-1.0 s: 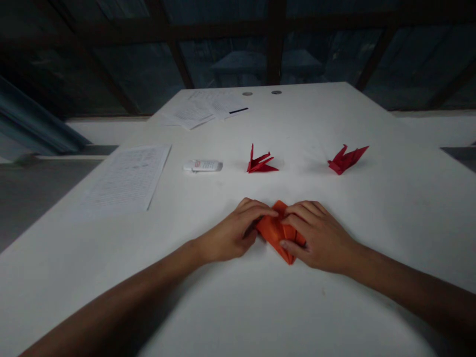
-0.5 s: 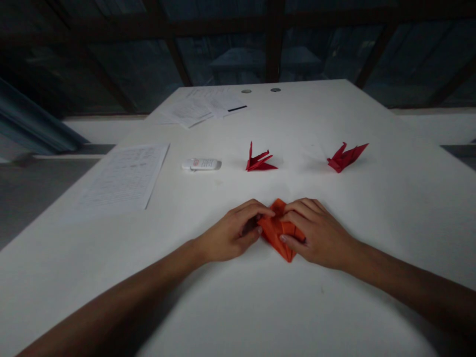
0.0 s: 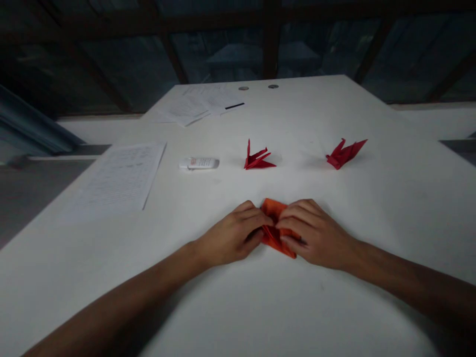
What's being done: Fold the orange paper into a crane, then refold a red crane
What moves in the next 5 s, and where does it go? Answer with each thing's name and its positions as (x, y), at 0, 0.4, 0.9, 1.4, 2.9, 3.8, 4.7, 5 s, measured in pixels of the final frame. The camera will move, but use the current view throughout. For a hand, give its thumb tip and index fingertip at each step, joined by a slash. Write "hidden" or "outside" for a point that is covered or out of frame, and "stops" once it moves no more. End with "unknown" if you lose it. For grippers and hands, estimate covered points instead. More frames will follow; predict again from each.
orange origami paper: (276, 228) (273, 226) (273, 226) (274, 227) (281, 245) stops
left hand: (264, 233)/(276, 229) (266, 224)/(270, 212) (266, 223)/(269, 209) (268, 223)/(269, 205) (267, 226)/(273, 214) (267, 242)/(268, 235) (278, 253)/(268, 251) (276, 258)/(270, 245)
right hand: (283, 237)/(278, 233) (282, 258)/(274, 250) (283, 261)/(285, 258) (283, 261)/(282, 259) (283, 226)/(279, 215) (282, 252)/(283, 237) (287, 242)/(294, 249) (285, 234)/(286, 234)

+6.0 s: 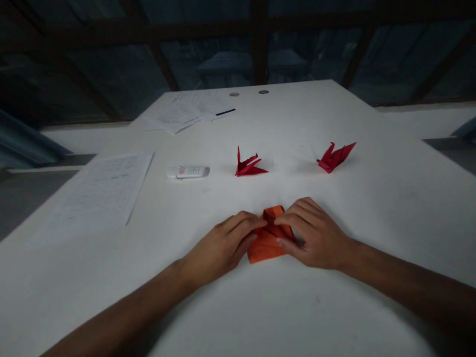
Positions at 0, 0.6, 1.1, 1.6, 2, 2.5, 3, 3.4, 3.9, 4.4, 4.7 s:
orange origami paper: (269, 236) (268, 230) (269, 233) (270, 234) (271, 237) (275, 238) (267, 237) (263, 249) (263, 253) (263, 250) (261, 248)
left hand: (253, 237)/(267, 226) (250, 232)/(259, 218) (248, 226)/(258, 225) (265, 247)/(259, 225) (265, 251)/(261, 217) (266, 257)/(265, 225) (251, 224)/(250, 225) (253, 218)/(253, 226) (261, 227)/(255, 223) (247, 217)/(247, 199) (253, 227)/(250, 211)
right hand: (279, 240)/(274, 228) (286, 222)/(276, 215) (290, 225)/(263, 211) (292, 222)/(264, 214) (286, 222)/(268, 223) (288, 212)/(281, 215) (279, 223)/(277, 212) (274, 238)/(271, 231) (278, 231)/(268, 219) (282, 243)/(270, 237) (284, 239)/(267, 228)

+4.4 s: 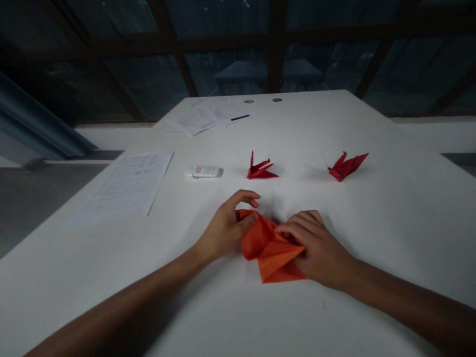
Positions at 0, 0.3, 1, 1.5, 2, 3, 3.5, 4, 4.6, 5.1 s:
orange origami paper: (271, 250) (270, 248) (267, 260) (267, 258) (264, 256) (263, 258) (263, 257) (265, 261) (266, 256) (268, 247)
left hand: (258, 217)/(259, 200) (263, 227)/(261, 212) (249, 228)/(250, 225) (256, 228)/(252, 233) (254, 238)/(262, 223) (251, 230)/(264, 223) (237, 273)/(254, 256) (237, 250)/(242, 252) (248, 253)/(257, 254) (255, 249)/(254, 255)
right hand: (290, 245)/(279, 238) (292, 242)/(276, 229) (287, 251)/(269, 229) (284, 249)/(269, 228) (281, 258)/(268, 248) (284, 294)/(289, 283) (281, 269)/(288, 274) (290, 265)/(297, 275) (281, 268)/(281, 268) (282, 264)/(278, 263)

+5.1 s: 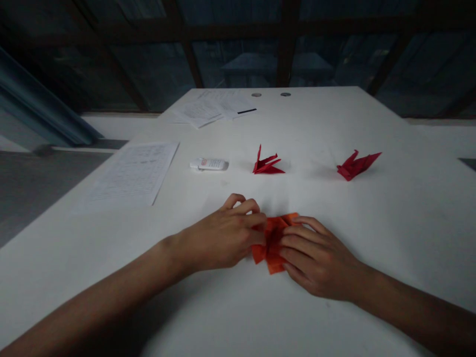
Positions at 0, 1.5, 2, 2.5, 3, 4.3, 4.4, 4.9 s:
left hand: (259, 245)/(258, 250) (267, 238)/(261, 244) (267, 248)/(259, 248) (262, 237)/(267, 233) (262, 236)/(273, 215) (271, 267)/(275, 239) (271, 268)/(273, 242) (269, 254)/(275, 241)
right hand: (287, 261)/(281, 260) (286, 256)/(283, 257) (285, 253)/(279, 255) (287, 249)/(275, 248) (288, 244)/(282, 234) (286, 252)/(281, 235) (287, 251)/(282, 235) (288, 254)/(279, 246)

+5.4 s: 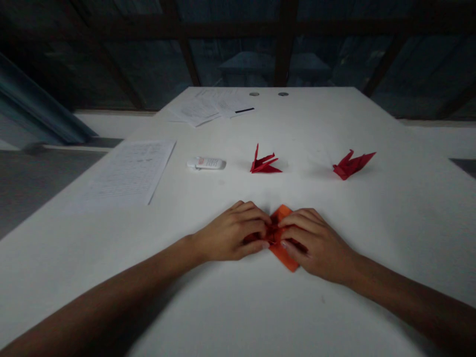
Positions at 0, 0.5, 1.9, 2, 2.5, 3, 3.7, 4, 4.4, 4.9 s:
orange origami paper: (279, 238) (278, 235) (282, 231) (281, 229) (276, 246) (273, 244) (282, 245) (281, 249) (279, 266) (273, 270)
left hand: (269, 247)/(266, 241) (266, 240)/(276, 227) (265, 237)/(274, 203) (263, 234)/(271, 198) (256, 229)/(264, 234) (252, 251)/(263, 246) (268, 248)/(280, 222) (272, 248)/(280, 225) (270, 254)/(285, 238) (271, 250)/(280, 237)
right hand: (286, 241)/(282, 245) (282, 240)/(275, 235) (291, 235)/(292, 195) (289, 234)/(288, 200) (298, 253)/(295, 268) (286, 266)/(283, 269) (289, 226)/(288, 210) (291, 229)/(293, 221) (291, 247)/(299, 244) (286, 266)/(284, 251)

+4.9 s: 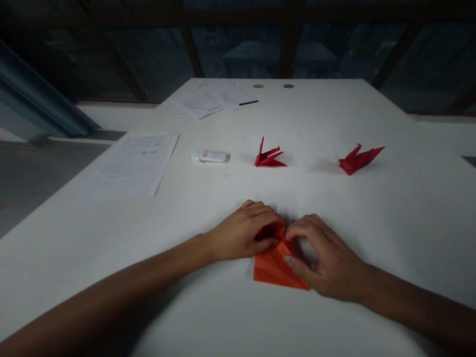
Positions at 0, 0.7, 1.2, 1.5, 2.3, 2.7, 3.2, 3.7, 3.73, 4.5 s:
orange origami paper: (277, 260) (272, 256) (277, 249) (274, 243) (274, 243) (273, 242) (275, 238) stops
left hand: (274, 242)/(284, 229) (255, 249)/(281, 245) (274, 262)/(270, 255) (273, 241)/(283, 218) (257, 260)/(265, 250) (260, 256)/(264, 255) (273, 238)/(269, 236) (271, 240)/(277, 214) (271, 240)/(277, 214) (273, 227)/(271, 216)
right hand: (289, 257)/(288, 242) (286, 278)/(286, 273) (291, 268)/(280, 268) (285, 266)/(279, 263) (287, 255)/(282, 255) (279, 270)/(281, 263) (277, 284)/(278, 262) (278, 277)/(280, 266) (278, 277)/(279, 266) (276, 280)/(276, 261)

